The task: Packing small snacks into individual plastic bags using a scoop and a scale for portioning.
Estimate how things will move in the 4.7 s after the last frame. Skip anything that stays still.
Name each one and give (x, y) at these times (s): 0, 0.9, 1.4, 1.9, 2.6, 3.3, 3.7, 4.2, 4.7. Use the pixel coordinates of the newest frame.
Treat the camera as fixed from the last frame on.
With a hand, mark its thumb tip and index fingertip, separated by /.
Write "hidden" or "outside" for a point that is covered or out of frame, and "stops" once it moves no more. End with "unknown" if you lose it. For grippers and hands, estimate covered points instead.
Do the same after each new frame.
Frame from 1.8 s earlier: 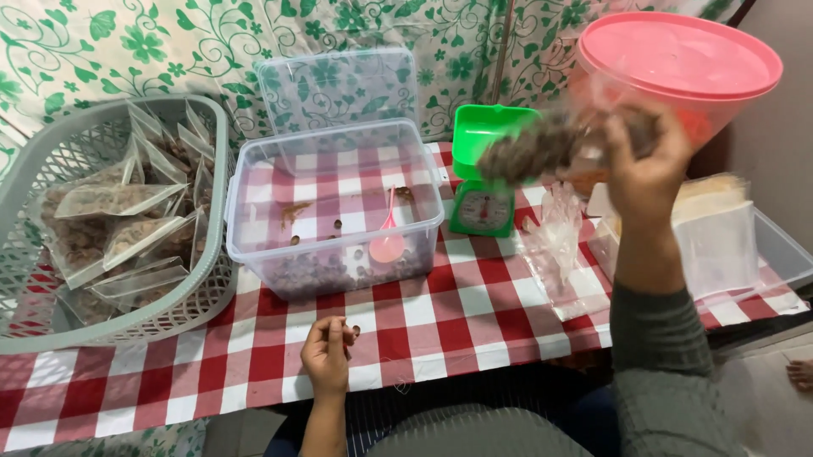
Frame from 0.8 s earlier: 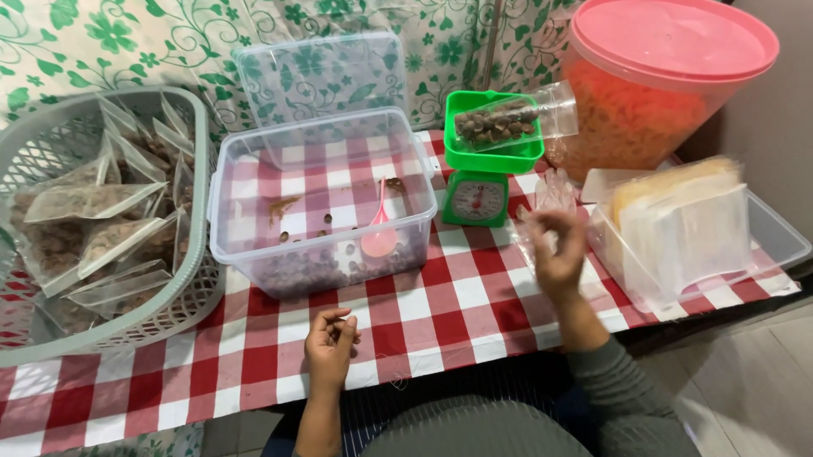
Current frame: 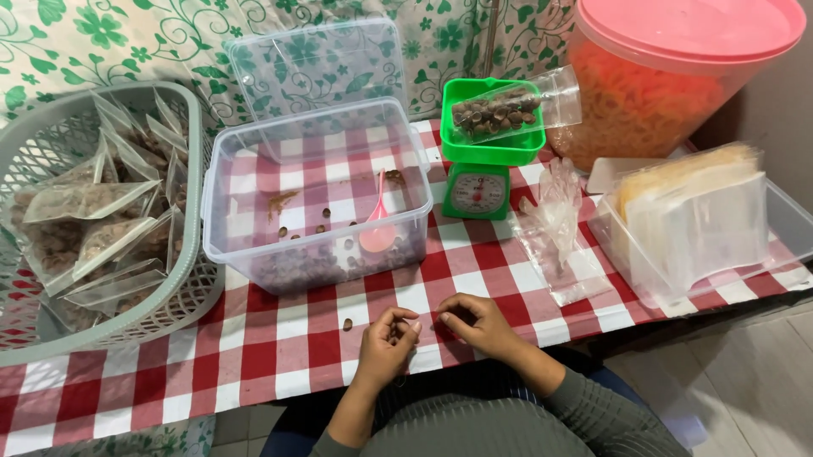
clear plastic bag filled with brown snacks: (507, 112) (507, 112) (507, 112) (509, 107) (547, 82) (420, 309) (425, 314) stops
left hand: (418, 326)/(417, 320) (426, 325)/(423, 321) (424, 324)/(421, 322) (425, 323)/(421, 322) (425, 325)/(421, 323) (426, 327)/(413, 295) (416, 307)/(418, 299) (413, 310)/(418, 307) (415, 308)/(418, 307)
right hand: (443, 316)/(438, 313) (442, 315)/(438, 313) (577, 177)/(581, 186) (589, 74)/(602, 77) (646, 58)/(683, 51) (430, 291)/(431, 282) (432, 302)/(440, 280) (437, 295)/(439, 278) (429, 308)/(439, 280)

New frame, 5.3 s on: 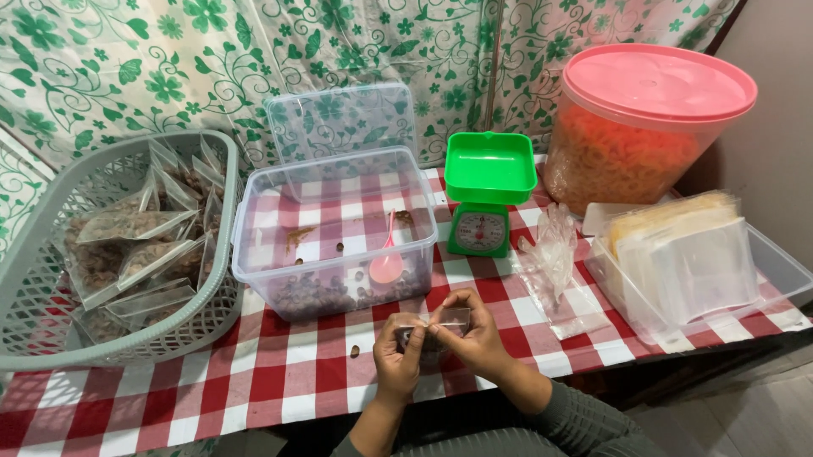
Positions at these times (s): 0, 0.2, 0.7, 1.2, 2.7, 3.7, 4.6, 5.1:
left hand: (421, 327)/(424, 329) (422, 327)/(424, 329) (425, 330)/(427, 322) (417, 329)/(421, 330) (402, 333)/(413, 332) (400, 333)/(411, 332) stops
right hand: (430, 327)/(445, 308) (430, 328)/(448, 311) (430, 331)/(447, 294) (444, 330)/(460, 295) (453, 329)/(463, 305) stops

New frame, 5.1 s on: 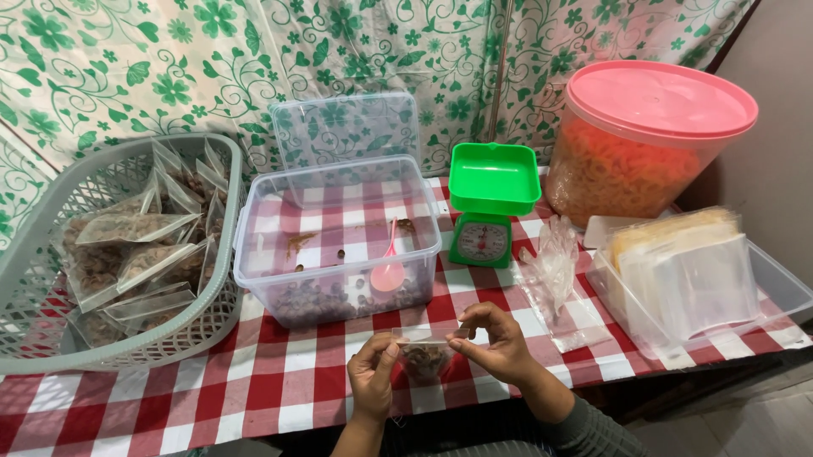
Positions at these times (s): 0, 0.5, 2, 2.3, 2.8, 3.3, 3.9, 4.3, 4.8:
clear plastic bag filled with brown snacks: (423, 357) (425, 357) (424, 352) (389, 361) (66, 295) stops
left hand: (394, 344)/(404, 343) (395, 345)/(405, 344) (433, 374)/(413, 346) (318, 363)/(329, 366) (239, 397)/(273, 397) (314, 388)/(303, 390) (418, 375)/(405, 379) (410, 377)/(397, 384) (403, 379)/(389, 385)
right hand: (453, 341)/(462, 323) (453, 341)/(462, 324) (443, 342)/(445, 337) (377, 322)/(381, 320) (254, 267)/(243, 224) (492, 291)/(487, 277) (571, 312)/(565, 307) (535, 314)/(548, 289) (562, 297)/(562, 277)

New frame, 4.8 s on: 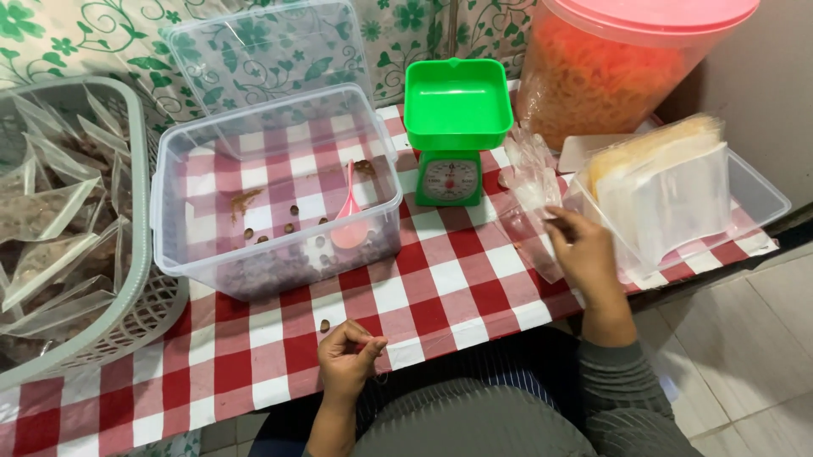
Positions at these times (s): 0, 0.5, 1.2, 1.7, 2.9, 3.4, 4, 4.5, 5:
small clear plastic bag: (533, 236) (462, 258) (384, 323) (360, 303) (388, 293) (386, 293) (387, 305) stops
left hand: (384, 340)/(370, 348) (394, 331)/(374, 291) (439, 335)/(382, 292) (432, 304)/(429, 286) (357, 315)/(335, 286) (345, 312)/(334, 289) (338, 307)/(337, 308) (339, 310)/(338, 318) (334, 313)/(338, 305)
right hand: (545, 231)/(545, 209) (498, 272)/(508, 253) (447, 319)/(442, 298) (433, 315)/(425, 328) (440, 312)/(428, 282) (435, 313)/(423, 283) (434, 324)/(420, 294) (439, 317)/(422, 285) (440, 320)/(423, 288)

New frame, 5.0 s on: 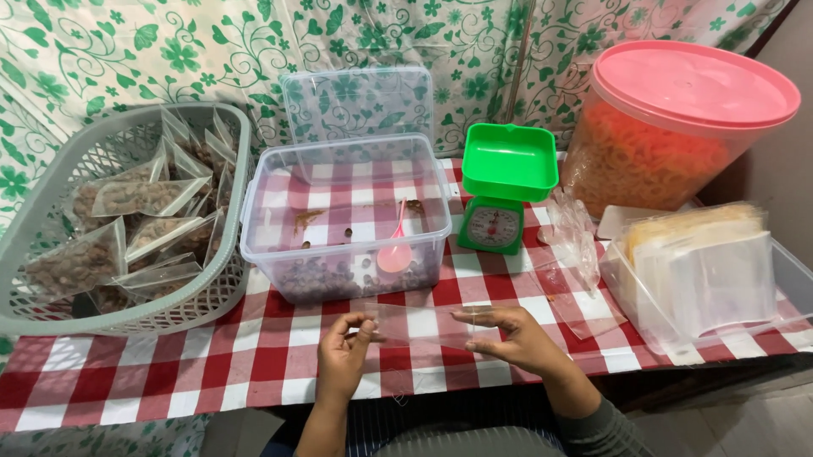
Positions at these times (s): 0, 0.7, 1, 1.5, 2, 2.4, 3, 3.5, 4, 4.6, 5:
small clear plastic bag: (423, 324) (424, 322) (422, 324) (421, 324) (414, 323) (408, 319) (382, 321) (362, 297) (379, 358) (373, 363) (376, 356)
pink plastic scoop: (395, 251) (395, 251) (395, 251) (395, 251) (395, 251) (395, 251) (395, 251) (395, 251) (409, 270) (415, 210) (441, 226)
left hand: (370, 323)/(374, 319) (367, 320)/(366, 334) (366, 319)/(370, 323) (361, 319)/(364, 325) (356, 317)/(359, 324) (371, 333)/(324, 301) (406, 331)/(381, 299) (380, 319)/(353, 280) (395, 372)/(365, 337) (387, 377)/(360, 339) (389, 375)/(364, 327)
right hand: (466, 348)/(455, 315) (461, 350)/(451, 318) (461, 350)/(450, 318) (460, 354)/(450, 321) (454, 350)/(444, 320) (445, 346)/(440, 316) (416, 341)/(413, 332) (377, 204)/(369, 186) (409, 236)/(412, 236) (417, 238)/(418, 241) (418, 263)/(418, 254)

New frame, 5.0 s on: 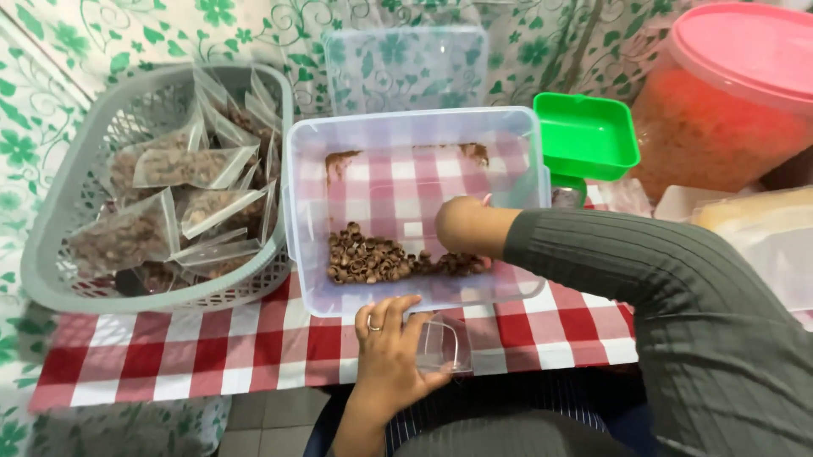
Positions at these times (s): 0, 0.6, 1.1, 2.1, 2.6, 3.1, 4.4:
small clear plastic bag: (441, 345) (432, 332) (426, 305) (400, 247) (381, 139) (409, 167) (383, 152)
pink plastic scoop: (484, 207) (375, 255) (355, 249) (415, 156) (467, 105) (462, 100) (456, 129)
clear rectangular plastic tub of snacks: (417, 213) (416, 201) (408, 189) stops
left hand: (454, 364)/(429, 315) (448, 353)/(423, 305) (447, 331)/(422, 284) (433, 264)/(401, 193) (421, 146)/(392, 96) (461, 157)/(432, 123) (416, 146)/(391, 104)
right hand: (460, 245)/(458, 235) (398, 249)/(404, 257) (380, 244)/(387, 250) (445, 150)/(451, 157) (500, 102)/(516, 106) (490, 76)/(503, 81) (475, 106)/(475, 118)

